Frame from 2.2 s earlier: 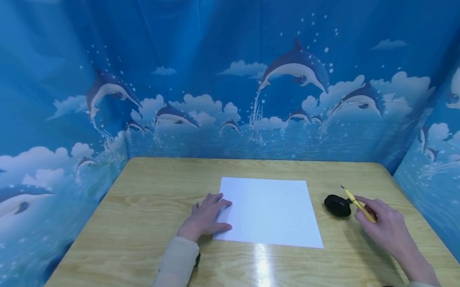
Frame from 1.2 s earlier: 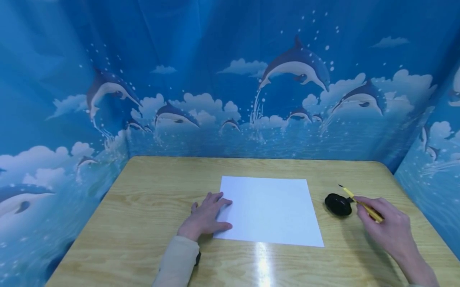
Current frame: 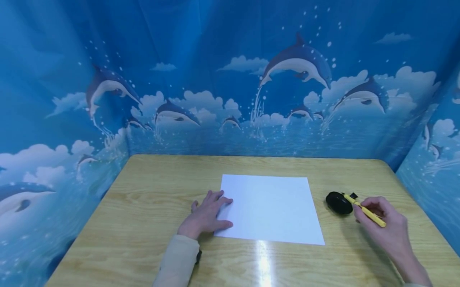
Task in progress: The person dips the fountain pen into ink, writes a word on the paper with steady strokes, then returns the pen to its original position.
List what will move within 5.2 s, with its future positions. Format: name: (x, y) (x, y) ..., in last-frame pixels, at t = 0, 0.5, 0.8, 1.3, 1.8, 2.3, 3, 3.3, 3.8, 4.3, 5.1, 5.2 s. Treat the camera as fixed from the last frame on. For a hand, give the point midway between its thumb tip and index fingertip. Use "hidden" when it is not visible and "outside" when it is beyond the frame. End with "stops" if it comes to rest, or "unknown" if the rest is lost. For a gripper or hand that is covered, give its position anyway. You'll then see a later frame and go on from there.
yellow fountain pen: (365, 210) (362, 212) (366, 215) (369, 216) (373, 217) (368, 213) (364, 209) (361, 208) (359, 208) (359, 204) (341, 199) (338, 199)
right hand: (358, 208) (351, 207) (351, 209) (353, 208) (357, 209) (352, 207) (347, 205) (344, 206) (344, 206) (342, 194) (322, 191) (319, 191)

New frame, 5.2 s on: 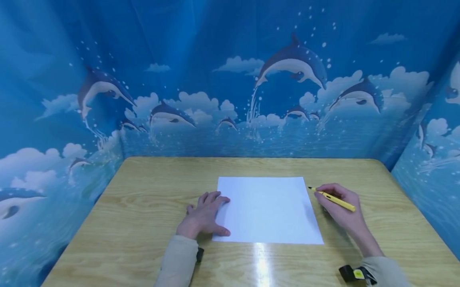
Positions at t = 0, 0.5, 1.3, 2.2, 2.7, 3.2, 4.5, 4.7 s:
yellow fountain pen: (335, 199) (323, 197) (300, 194) (280, 191) (269, 188) (261, 187) (245, 188) (244, 189)
right hand: (316, 191) (305, 191) (285, 190) (266, 190) (256, 188) (248, 188) (233, 191) (232, 192)

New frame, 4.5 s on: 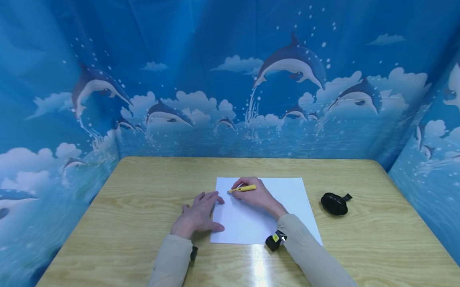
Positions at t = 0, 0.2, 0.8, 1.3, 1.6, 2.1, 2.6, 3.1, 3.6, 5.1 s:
yellow fountain pen: (243, 189) (242, 190) (242, 190) (243, 190) (243, 190) (244, 190) (246, 191) (249, 191) (249, 191) (255, 191)
right hand: (231, 192) (230, 193) (231, 193) (232, 194) (233, 194) (233, 194) (236, 194) (238, 195) (238, 194) (244, 195)

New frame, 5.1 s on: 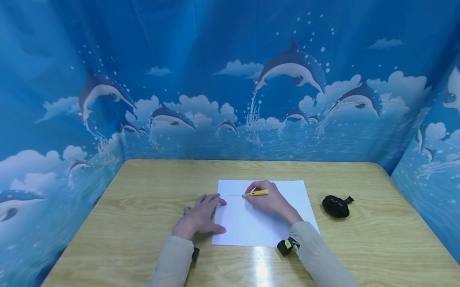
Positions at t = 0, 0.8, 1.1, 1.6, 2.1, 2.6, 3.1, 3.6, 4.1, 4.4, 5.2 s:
yellow fountain pen: (257, 193) (260, 193) (261, 193) (264, 193) (266, 193) (269, 194) (273, 195) (276, 195) (278, 195) (280, 195) (287, 196)
right hand: (246, 197) (249, 197) (250, 197) (253, 197) (256, 197) (259, 197) (262, 197) (265, 197) (267, 197) (269, 198) (276, 198)

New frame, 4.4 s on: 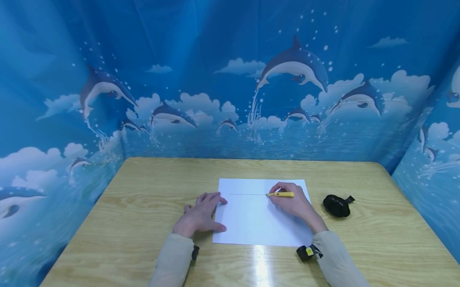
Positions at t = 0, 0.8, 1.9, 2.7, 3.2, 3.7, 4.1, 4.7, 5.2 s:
yellow fountain pen: (281, 195) (288, 195) (297, 196) (299, 196) (302, 197) (304, 197) (305, 197) (307, 197) (310, 197)
right hand: (270, 197) (276, 197) (285, 197) (288, 197) (290, 197) (293, 199) (294, 198) (297, 197) (300, 198)

